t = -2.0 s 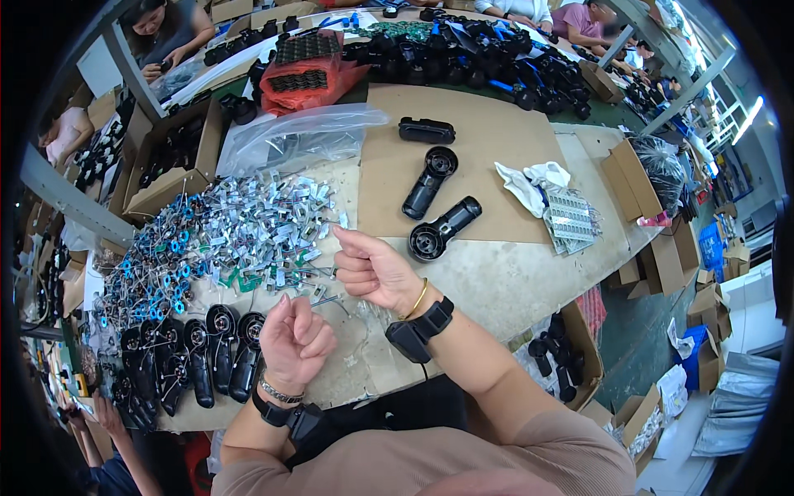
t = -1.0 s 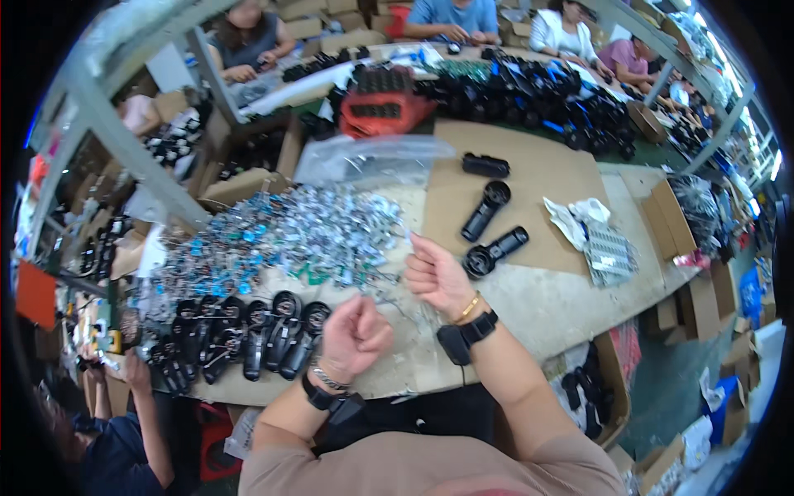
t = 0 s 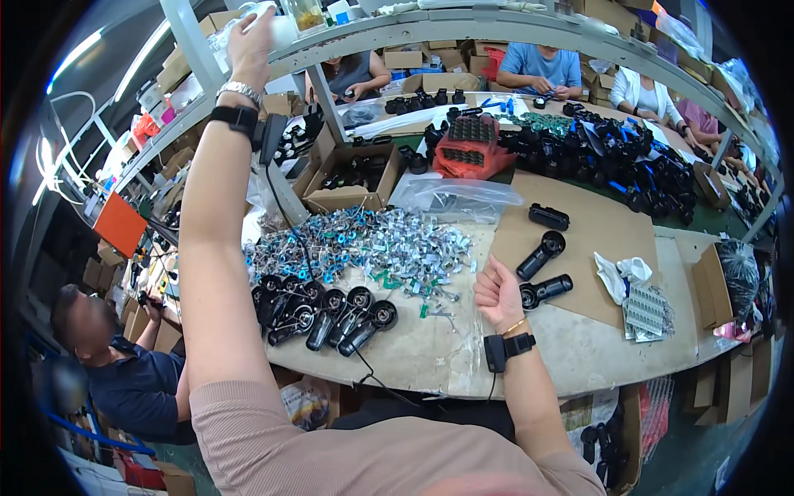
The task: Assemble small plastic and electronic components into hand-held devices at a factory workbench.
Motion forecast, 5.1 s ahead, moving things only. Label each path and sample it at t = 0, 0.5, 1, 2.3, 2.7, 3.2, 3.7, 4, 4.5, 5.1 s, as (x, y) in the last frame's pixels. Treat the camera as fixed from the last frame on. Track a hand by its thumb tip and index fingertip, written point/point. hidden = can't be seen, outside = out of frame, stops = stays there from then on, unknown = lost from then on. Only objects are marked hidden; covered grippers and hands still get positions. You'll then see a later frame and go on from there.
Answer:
clear glass tea bottle: (306, 14) outside (229, 36) (386, 370) hidden hidden hidden (432, 389) (466, 453) (464, 479)
pink bottle lid with black loop: hidden hidden hidden (348, 405) (363, 395) (381, 410) (400, 424) (432, 412) (507, 348) hidden
left hand: (266, 11)/(259, 15) (316, 4)/(295, 8) (246, 32)/(248, 34) (405, 395)/(388, 355) (415, 415)/(408, 373) (410, 440)/(427, 413) (416, 433)/(430, 382) (416, 429)/(426, 374) (430, 447)/(445, 381) (464, 439)/(457, 416)
right hand: (492, 256)/(502, 282) (501, 260)/(509, 287) (498, 255)/(503, 279) (325, 426)/(358, 390) (347, 397)/(372, 379) (365, 455)/(349, 432) (389, 442)/(363, 401) (423, 441)/(409, 376) (517, 346)/(516, 332) (506, 355)/(512, 337)

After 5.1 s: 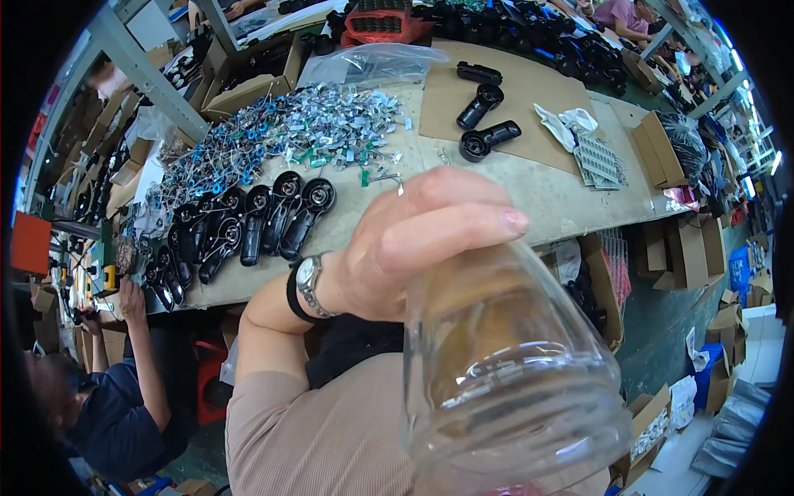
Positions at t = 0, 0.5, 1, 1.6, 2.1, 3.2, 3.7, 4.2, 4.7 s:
clear glass tea bottle: (502, 347) (519, 370) (525, 375) (557, 380) (551, 389) (518, 405) (457, 358) (360, 273) hidden
pink bottle lid with black loop: hidden hidden hidden hidden hidden hidden hidden (401, 288) (370, 289)
left hand: (504, 278)/(517, 217) (554, 262)/(585, 190) (572, 254)/(583, 185) (571, 270)/(603, 189) (540, 288)/(580, 187) (462, 302)/(504, 139) (454, 281)/(416, 188) (386, 306)/(374, 236) (382, 322)/(373, 255)
right hand: (473, 205)/(472, 186) (481, 200)/(476, 184) (481, 200)/(473, 185) (482, 196)/(472, 185) (477, 201)/(471, 186) (474, 201)/(468, 186) (481, 195)/(475, 183) (400, 321)/(350, 248) (375, 322)/(340, 273)

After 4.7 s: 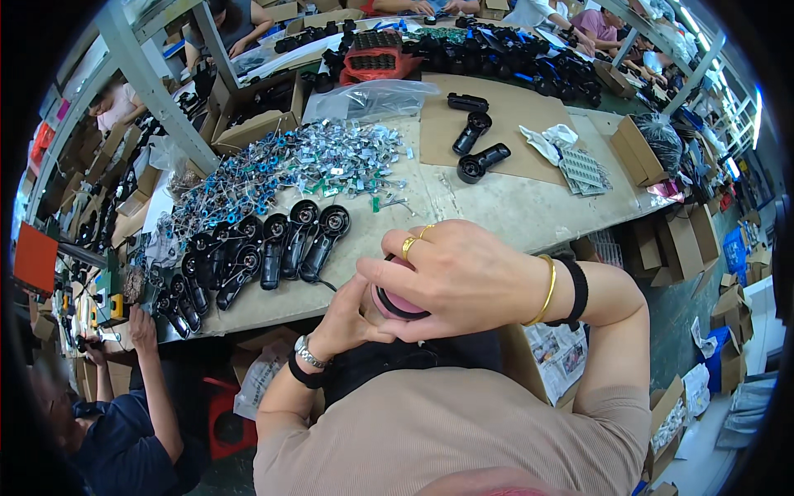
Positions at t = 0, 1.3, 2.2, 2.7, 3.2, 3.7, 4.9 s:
clear glass tea bottle: hidden hidden (205, 207) outside outside outside hidden
pink bottle lid with black loop: (402, 290) (382, 297) (101, 125) hidden hidden hidden hidden
left hand: (405, 332)/(393, 271) (392, 336)/(369, 260) (220, 237)/(225, 171) unknown
right hand: (407, 321)/(375, 278) (366, 338)/(375, 282) (359, 285)/(348, 182) (323, 371)/(296, 355) (321, 314)/(272, 265) (334, 247)/(295, 186) (366, 288)/(333, 257)

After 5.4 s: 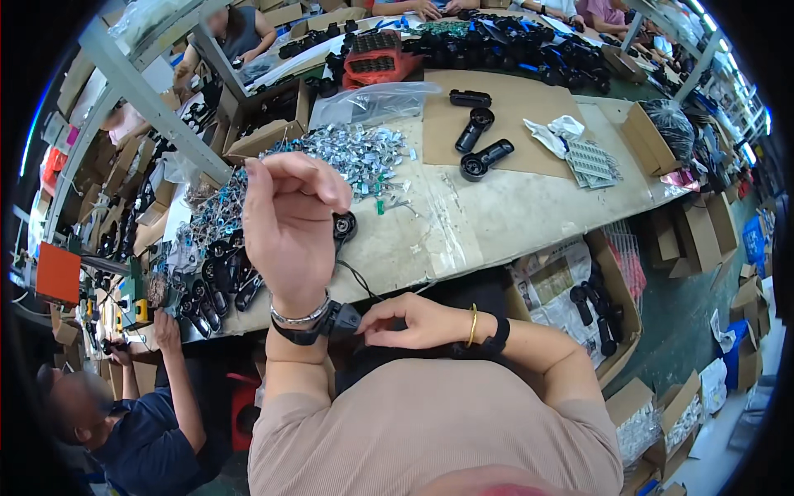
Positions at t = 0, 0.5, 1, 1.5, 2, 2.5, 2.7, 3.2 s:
black plastic hand-held fan housing: (474, 129) (474, 129) (474, 129) (478, 130) (410, 178) (385, 184) (376, 186) (364, 184)
small silver component with wire lead: hidden hidden hidden hidden hidden (415, 149) (416, 148) (403, 164)
left hand: (245, 170)/(305, 172) (371, 185)/(394, 198) (396, 170)/(410, 184) (412, 196)/(422, 217) (394, 174)/(413, 179) (395, 178)/(400, 173) (389, 181)/(393, 176) (380, 176)/(382, 173)
right hand: (374, 343)/(360, 335) (407, 324)/(394, 319) (457, 184)/(453, 180) (482, 131)/(498, 135) (423, 176)/(430, 178) (417, 151)/(426, 144) (414, 153)/(424, 146) (408, 166)/(405, 158)

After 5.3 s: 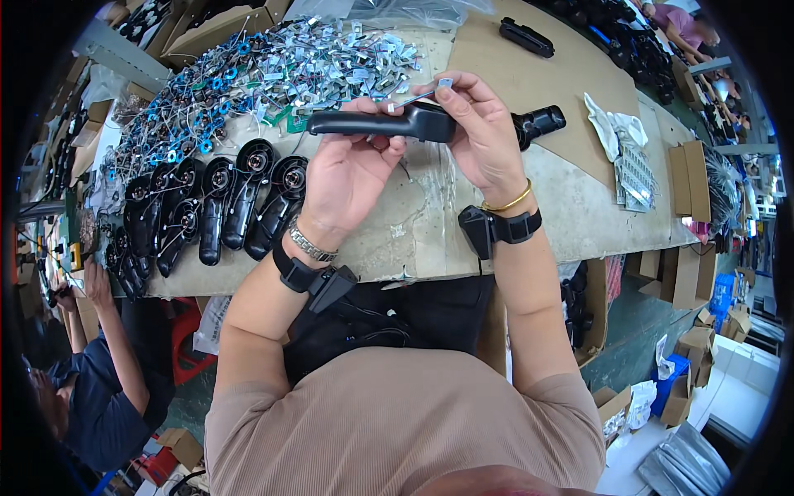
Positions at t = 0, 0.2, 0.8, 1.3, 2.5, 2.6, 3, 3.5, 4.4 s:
black plastic hand-held fan housing: (385, 123) (389, 114) (355, 108) (354, 112) (350, 115) (348, 112) stops
small silver component with wire lead: (432, 88) (438, 82) (429, 100) (420, 116) (394, 143) (393, 142) (392, 132) (391, 133) (398, 117)
left hand: (362, 125)/(371, 100) (378, 123)/(388, 97) (349, 102)/(361, 83) (362, 112)/(369, 105) (372, 124)/(360, 108) (373, 127)/(358, 108) (373, 126)/(358, 105) (371, 126)/(358, 105) (376, 120)/(361, 101)
right hand: (449, 90)/(442, 76) (450, 88)/(444, 75) (440, 106)/(444, 85) (431, 124)/(426, 109) (420, 151)/(407, 149) (420, 149)/(407, 147) (422, 139)/(410, 131) (419, 141)/(406, 132) (413, 130)/(406, 109)

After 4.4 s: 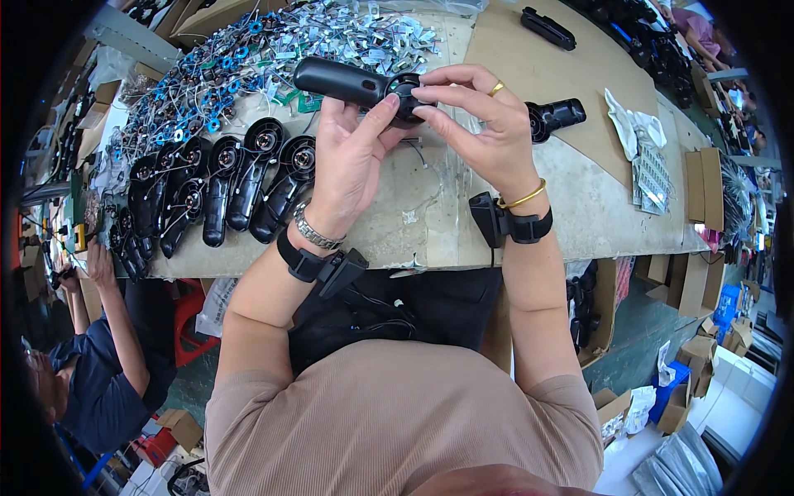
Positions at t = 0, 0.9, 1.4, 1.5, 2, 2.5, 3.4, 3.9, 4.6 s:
black plastic hand-held fan housing: (361, 88) (361, 81) (400, 144) (401, 131) (430, 121) (424, 131) (443, 114) (441, 115) (430, 122)
small ring circuit board with wires: hidden hidden hidden hidden hidden hidden (227, 112) (230, 104) (375, 91)
left hand: (391, 102)/(375, 82) (401, 112)/(372, 73) (415, 139)/(429, 103) (419, 133)/(421, 82) (398, 107)/(403, 80) (425, 132)/(427, 110) (219, 111)/(214, 105) (234, 114)/(221, 108) (367, 100)/(366, 73)
right hand: (428, 113)/(422, 92) (424, 113)/(426, 94) (442, 89)/(419, 91) (445, 90)/(429, 84) (466, 78)/(452, 64) (445, 91)/(437, 65) (470, 67)/(465, 54) (467, 67)/(461, 59) (454, 78)/(446, 59)

